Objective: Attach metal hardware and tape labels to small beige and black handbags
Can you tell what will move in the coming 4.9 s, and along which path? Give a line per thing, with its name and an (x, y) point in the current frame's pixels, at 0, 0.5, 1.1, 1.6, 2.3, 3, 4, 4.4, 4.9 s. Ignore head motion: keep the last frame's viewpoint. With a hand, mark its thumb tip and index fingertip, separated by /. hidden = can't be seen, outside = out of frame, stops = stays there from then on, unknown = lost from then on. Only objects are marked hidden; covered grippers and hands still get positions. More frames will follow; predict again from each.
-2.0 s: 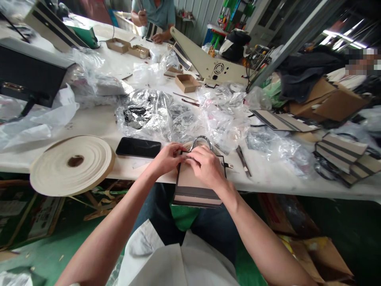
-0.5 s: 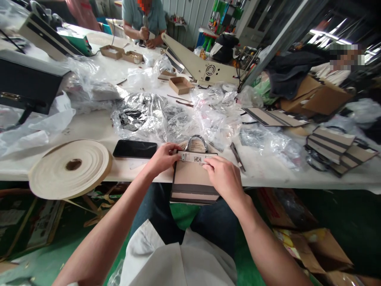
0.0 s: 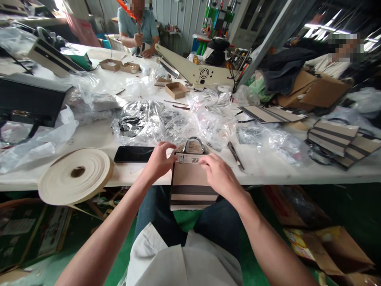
dark metal punch tool: (236, 156) (236, 156) (236, 156) (236, 156) (236, 156) (236, 156) (253, 157) (224, 151) (220, 148)
left hand: (176, 156)/(178, 150) (201, 168)/(205, 158) (204, 166)/(208, 154) (207, 167)/(209, 156) (207, 169)/(209, 154) (207, 168)/(209, 155) (208, 168)/(208, 155) (209, 169)/(206, 156) (204, 159)/(209, 156)
right hand: (208, 163)/(202, 163) (215, 160)/(207, 156) (212, 162)/(207, 160) (212, 161)/(207, 160) (211, 159)/(210, 156) (210, 158)/(206, 155) (262, 133)/(260, 153) (224, 133)/(222, 151) (221, 136)/(217, 152)

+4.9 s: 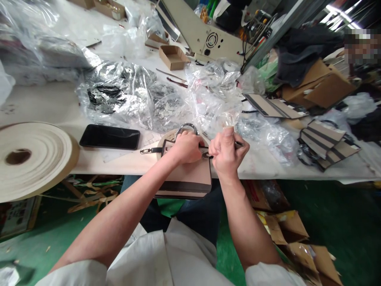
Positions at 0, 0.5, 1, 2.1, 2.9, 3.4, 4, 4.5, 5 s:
beige and black striped handbag: (186, 170) (186, 170) (186, 171) (185, 172) (186, 172) (186, 173) (183, 174) (179, 176) (176, 176)
white printed label strip: hidden hidden hidden hidden hidden hidden (186, 154) (178, 151) (178, 151)
dark metal punch tool: (223, 146) (219, 149) (230, 154) (214, 156) (213, 156) (213, 155) (217, 153) (182, 147) (149, 144)
left hand: (197, 153)/(203, 148) (198, 153)/(202, 150) (198, 153)/(202, 148) (198, 154)/(202, 149) (198, 154)/(201, 150) (195, 153)/(202, 150) (172, 144)/(171, 136) (167, 150)/(168, 145) (165, 150)/(164, 148)
right hand: (228, 130)/(216, 149) (224, 132)/(220, 153) (236, 121)/(229, 147) (218, 124)/(216, 149) (212, 125)/(214, 149) (218, 123)/(215, 149) (225, 120)/(218, 131) (198, 107)/(193, 143) (173, 112)/(175, 142)

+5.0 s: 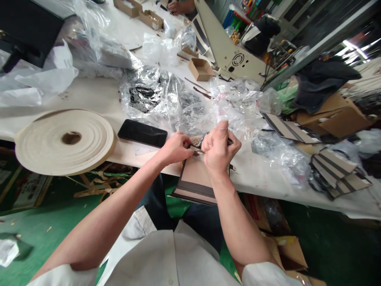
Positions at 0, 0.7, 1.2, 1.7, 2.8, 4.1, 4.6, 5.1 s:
beige and black striped handbag: (199, 178) (199, 178) (201, 177) (200, 180) (197, 181) (200, 180) (204, 177) (208, 176)
white printed label strip: (203, 156) (202, 156) (204, 155) hidden hidden (203, 157) (210, 158) (213, 159)
dark metal punch tool: (213, 146) (215, 147) (204, 143) (222, 148) (210, 143) (223, 138) (256, 163) (263, 163)
left hand: (191, 152)/(190, 150) (193, 153)/(190, 148) (192, 153)/(189, 149) (193, 154)/(187, 151) (191, 154)/(186, 152) (192, 154)/(187, 149) (195, 153)/(188, 148) (199, 154)/(193, 147)
right hand: (224, 122)/(213, 147) (239, 113)/(229, 141) (215, 104)/(214, 127) (232, 120)/(218, 146) (208, 116)/(207, 139) (245, 108)/(231, 138) (254, 134)/(256, 149) (229, 165)/(228, 166)

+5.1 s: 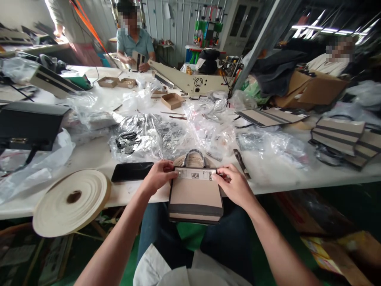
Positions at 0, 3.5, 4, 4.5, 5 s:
cream tape strip: hidden (81, 274) (91, 261) (96, 254) (101, 256)
right hand: (213, 176)/(215, 176) (108, 265)/(93, 256) (121, 250)/(101, 240) (115, 252)/(94, 256) (120, 241)/(102, 242)

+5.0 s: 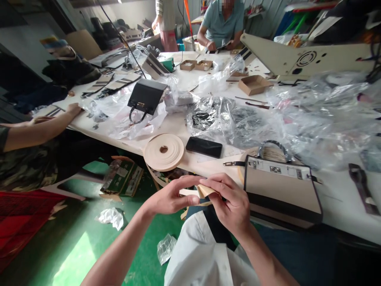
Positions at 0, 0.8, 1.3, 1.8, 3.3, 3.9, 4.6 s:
cream tape strip: (196, 191) (216, 176) (264, 188) (283, 165) (273, 167) (266, 146) (267, 181)
left hand: (201, 201)/(205, 189) (217, 174)/(211, 182) (264, 189)/(244, 196) (271, 164)/(265, 170) (271, 166)/(261, 170) (276, 147)/(251, 156) (270, 184)/(256, 192)
right hand: (210, 189)/(200, 183) (224, 193)/(219, 196) (276, 187)/(270, 192) (295, 168)/(285, 172) (279, 167)/(273, 171) (282, 170)/(271, 165) (275, 183)/(271, 181)

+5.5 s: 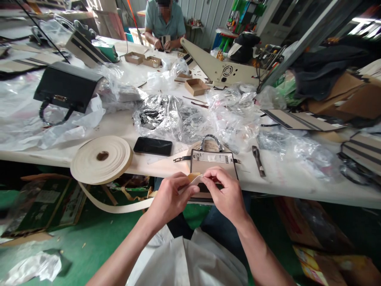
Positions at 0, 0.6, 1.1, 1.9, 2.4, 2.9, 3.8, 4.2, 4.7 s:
cream tape strip: (196, 180) (198, 180) (198, 164) (199, 163) (198, 164) (198, 163) (218, 175) (227, 189) (230, 186)
left hand: (199, 187)/(189, 198) (200, 187)/(185, 201) (199, 174)/(198, 191) (204, 175)/(203, 188) (207, 171)/(205, 185) (204, 173)/(204, 188) (220, 186)/(214, 201) (245, 211)/(220, 215) (237, 204)/(225, 208)
right hand: (204, 177)/(204, 182) (208, 177)/(208, 180) (204, 155)/(202, 159) (202, 153)/(200, 155) (200, 158)/(196, 161) (199, 156)/(201, 165) (229, 171)/(222, 169) (229, 182)/(225, 186) (234, 178)/(231, 184)

